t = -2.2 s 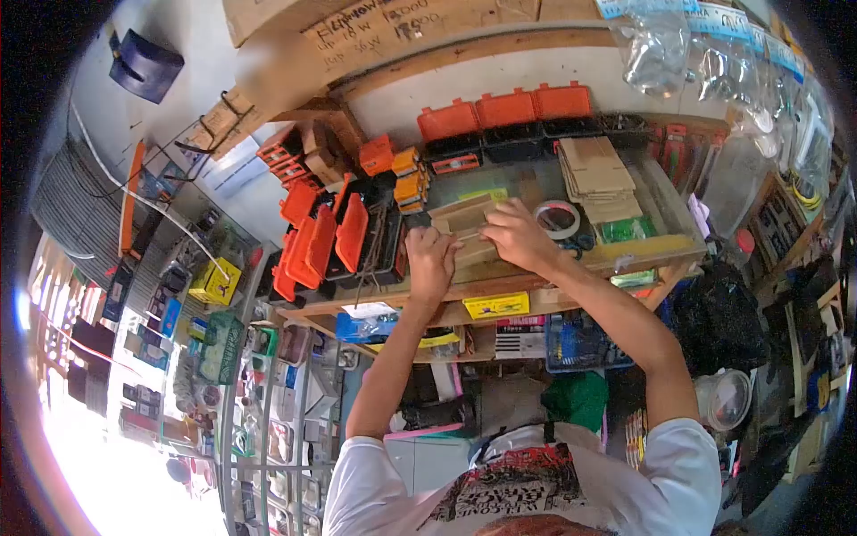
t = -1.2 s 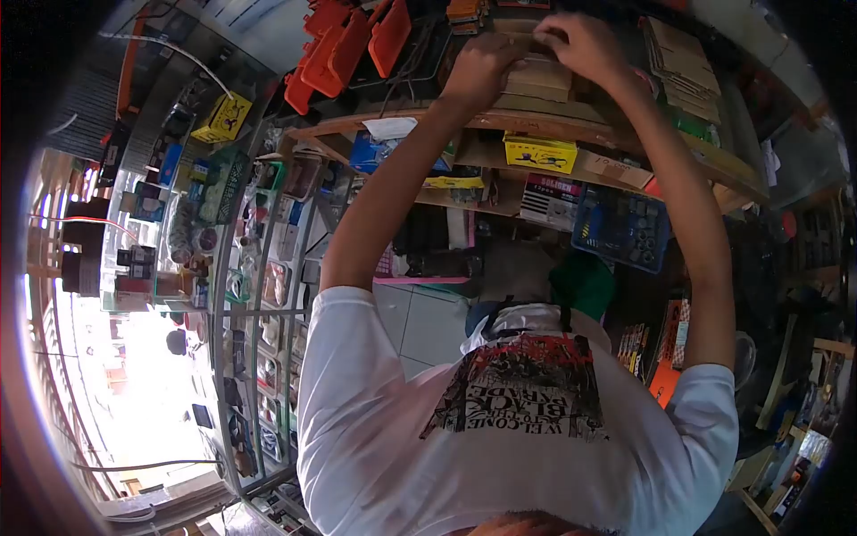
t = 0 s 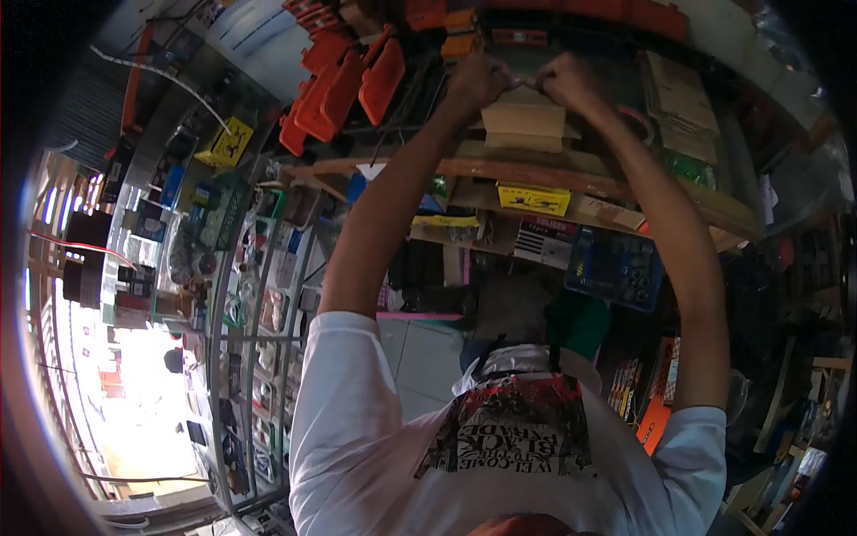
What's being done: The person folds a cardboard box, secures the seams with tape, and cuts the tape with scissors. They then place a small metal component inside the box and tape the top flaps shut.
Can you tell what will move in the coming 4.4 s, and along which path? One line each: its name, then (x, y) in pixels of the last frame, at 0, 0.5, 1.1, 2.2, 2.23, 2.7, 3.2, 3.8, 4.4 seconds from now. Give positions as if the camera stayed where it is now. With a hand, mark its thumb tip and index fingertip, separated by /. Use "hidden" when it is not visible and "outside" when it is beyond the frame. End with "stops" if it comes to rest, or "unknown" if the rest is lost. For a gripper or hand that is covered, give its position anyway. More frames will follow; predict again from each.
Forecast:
small brown cardboard box: (525, 115) (538, 111) (541, 126) (530, 121) (528, 121) (527, 115) (524, 118) (524, 118) (544, 141)
left hand: (519, 81)/(507, 80) (534, 92)/(528, 66) (544, 125)/(540, 89) (488, 91)/(478, 85) (487, 92)/(478, 85) (490, 93)/(492, 84) (489, 102)/(487, 97) (490, 95)/(489, 92) (520, 97)/(511, 95)
right hand: (529, 78)/(534, 80) (574, 60)/(568, 65) (566, 104)/(566, 108) (557, 83)/(554, 93) (557, 82)/(553, 91) (561, 88)/(557, 80) (554, 87)/(543, 85) (554, 84)/(543, 85) (544, 111)/(555, 108)

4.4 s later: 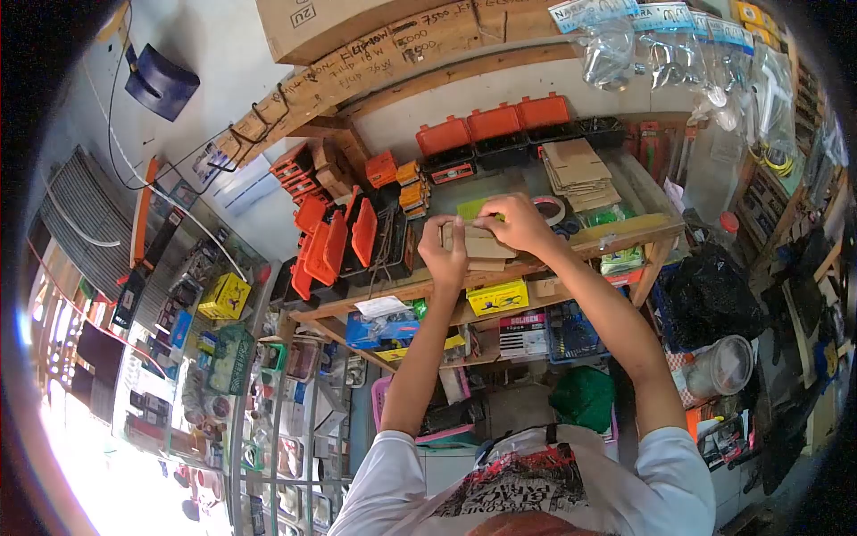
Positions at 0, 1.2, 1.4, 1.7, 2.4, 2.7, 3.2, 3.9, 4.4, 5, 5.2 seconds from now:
small brown cardboard box: (482, 244) (458, 229) stops
roll of masking tape: (548, 209) (526, 198) (510, 200) (517, 227) (526, 284) (517, 296) (536, 324) (584, 345) (585, 335) (561, 332) (562, 330)
left hand: (458, 220)/(453, 220) (451, 220)/(442, 206) (469, 227)/(463, 208) (511, 257)/(482, 206) (506, 309)/(482, 283) (506, 325)/(483, 299) (520, 346)/(495, 326) (559, 359)/(546, 346) (560, 355)/(556, 345) (545, 359)/(535, 342) (555, 348)/(535, 326)
right hand: (475, 224)/(482, 219) (536, 218)/(536, 209) (530, 229)/(528, 218) (547, 263)/(536, 252) (546, 327)/(567, 297) (542, 333)/(555, 305) (567, 343)/(554, 302) (600, 340)/(605, 316) (600, 352)/(619, 324) (568, 364)/(593, 344) (575, 354)/(589, 327)

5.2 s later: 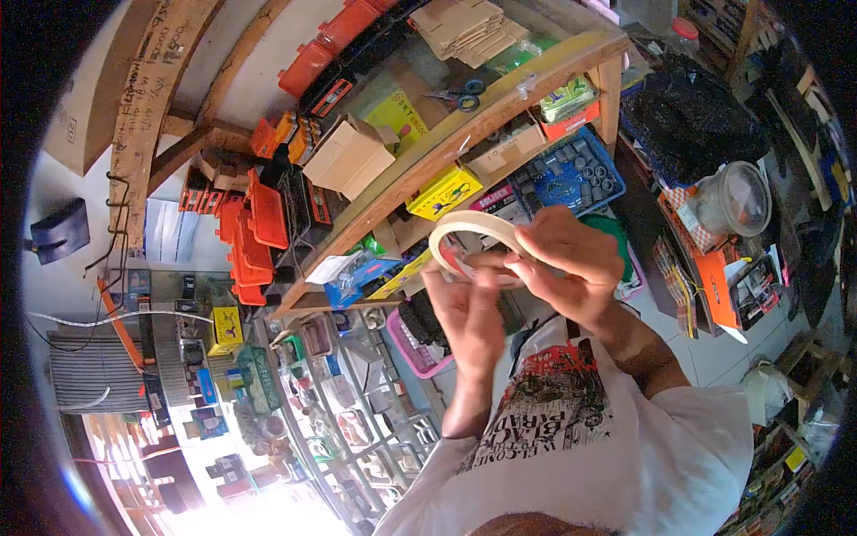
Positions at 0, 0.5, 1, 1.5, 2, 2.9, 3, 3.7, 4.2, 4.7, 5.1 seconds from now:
roll of masking tape: (479, 248) (472, 298) (475, 307) (467, 301) (468, 312) (517, 354) (512, 353) (567, 282) (543, 295) (555, 300) (558, 312)
left hand: (483, 273)/(453, 246) (443, 312)/(433, 280) (450, 324)/(423, 297) (411, 316)/(400, 286) (412, 320)/(405, 306) (547, 345)/(518, 345) (550, 342)/(524, 346) (539, 312)/(518, 285) (520, 305)/(513, 288) (540, 318)/(531, 298) (545, 328)/(538, 309)
right hand: (514, 272)/(511, 237) (504, 319)/(499, 285) (508, 319)/(489, 293) (500, 335)/(509, 298) (503, 349)/(517, 323) (542, 351)/(529, 345) (539, 345)/(515, 344) (589, 276)/(608, 249) (545, 281)/(525, 264) (562, 291)/(562, 274) (572, 308)/(567, 294)

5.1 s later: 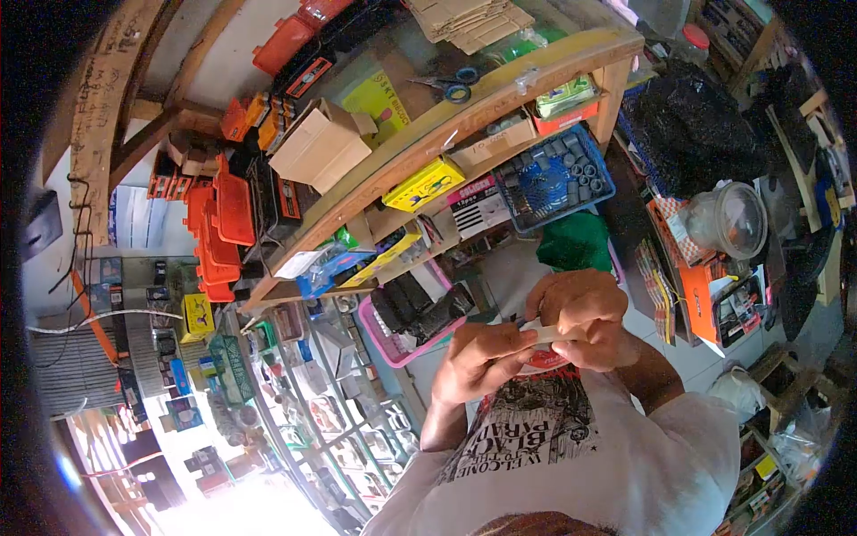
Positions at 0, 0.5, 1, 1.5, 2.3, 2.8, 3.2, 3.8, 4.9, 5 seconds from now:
roll of masking tape: (544, 346) (544, 352) (546, 348) (544, 346) (539, 335) (496, 297) (504, 312) (501, 303) (485, 299) (484, 299)
left hand: (528, 356)/(523, 341) (529, 357)/(527, 341) (533, 363)/(531, 344) (530, 365)/(530, 344) (526, 353)/(522, 331) (478, 300)/(469, 292) (488, 315)/(481, 306) (488, 305)/(480, 297) (472, 298)/(466, 291) (469, 300)/(463, 291)
right hand: (560, 344)/(557, 332) (560, 355)/(559, 341) (560, 345)/(564, 341) (557, 339)/(563, 344) (551, 327)/(558, 329) (512, 44)/(507, 28) (469, 5)/outside outside outside outside

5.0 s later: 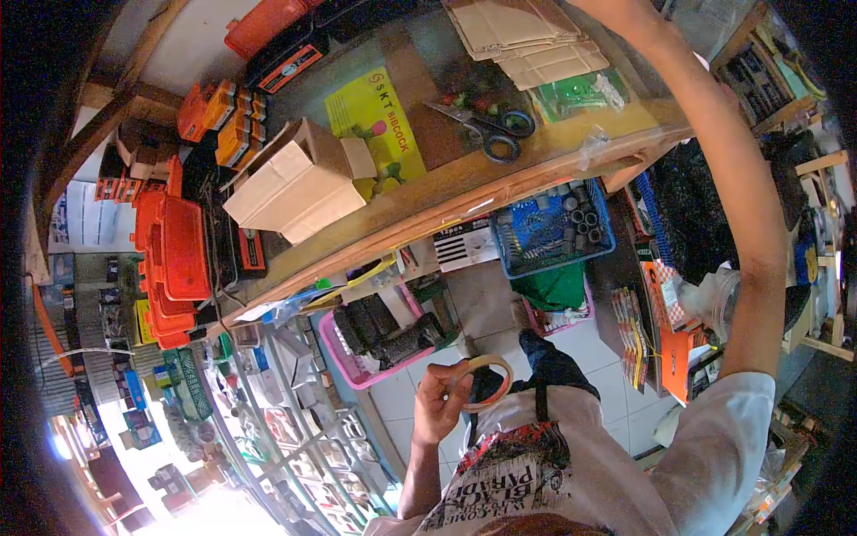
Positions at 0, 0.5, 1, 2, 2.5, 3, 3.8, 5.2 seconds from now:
roll of masking tape: (481, 382) (471, 384) (477, 385) (476, 387) (470, 387) (458, 392) (432, 412) outside
stack of flattened cardboard boxes: (524, 38) (524, 34) (525, 35) (517, 23) (512, 19) (513, 16) stops
left hand: (464, 381)/(458, 371) (452, 382)/(447, 371) (460, 382)/(455, 371) (459, 383)/(452, 373) (452, 384)/(444, 373) (444, 388)/(436, 378) (408, 415)/(399, 394) (297, 533)/(291, 530)
right hand: outside (549, 41)/outside outside (557, 24)/(526, 17) (540, 21)/(531, 21) (546, 48)/(513, 11) (414, 395)/(364, 359) outside

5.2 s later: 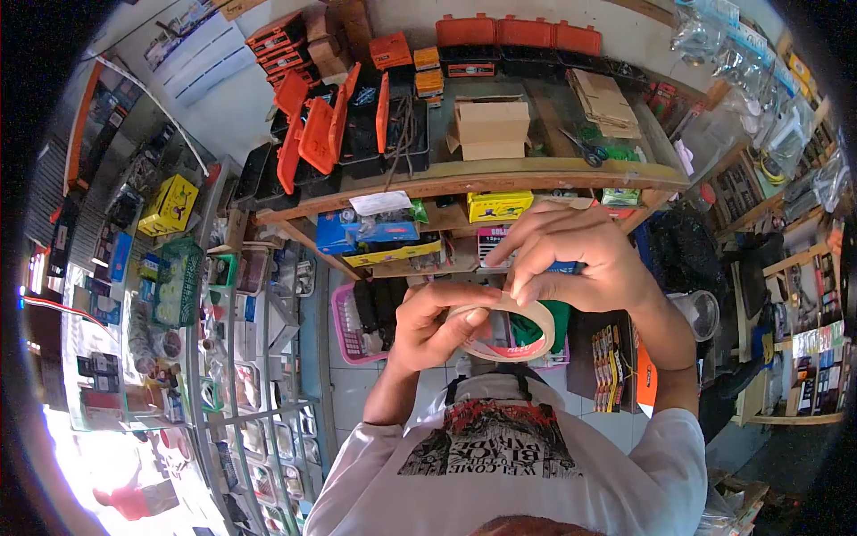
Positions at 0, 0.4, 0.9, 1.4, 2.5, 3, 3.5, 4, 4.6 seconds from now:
roll of masking tape: (508, 328) (491, 327) (497, 336) (484, 386) (504, 371) (497, 363) (497, 365) (492, 366) (489, 354)
blue-handled scissors: (585, 147) (585, 147) (585, 147) (585, 147) (585, 147) (585, 147) (585, 147) (579, 143) (607, 141)
left hand: (474, 312)/(481, 296) (461, 315)/(469, 295) (481, 315)/(488, 293) (491, 370)/(479, 360) (505, 347)/(503, 344) (492, 340)/(487, 341) (489, 338)/(488, 340) (479, 336)/(471, 335) (471, 321)/(466, 324)
right hand: (516, 302)/(527, 287) (494, 292)/(503, 278) (504, 301)/(510, 291) (500, 355)/(498, 353) (578, 251)/(552, 250) (593, 222)/(573, 221) (598, 153)/(599, 141) (593, 148)/(591, 137) (602, 164)/(602, 142)

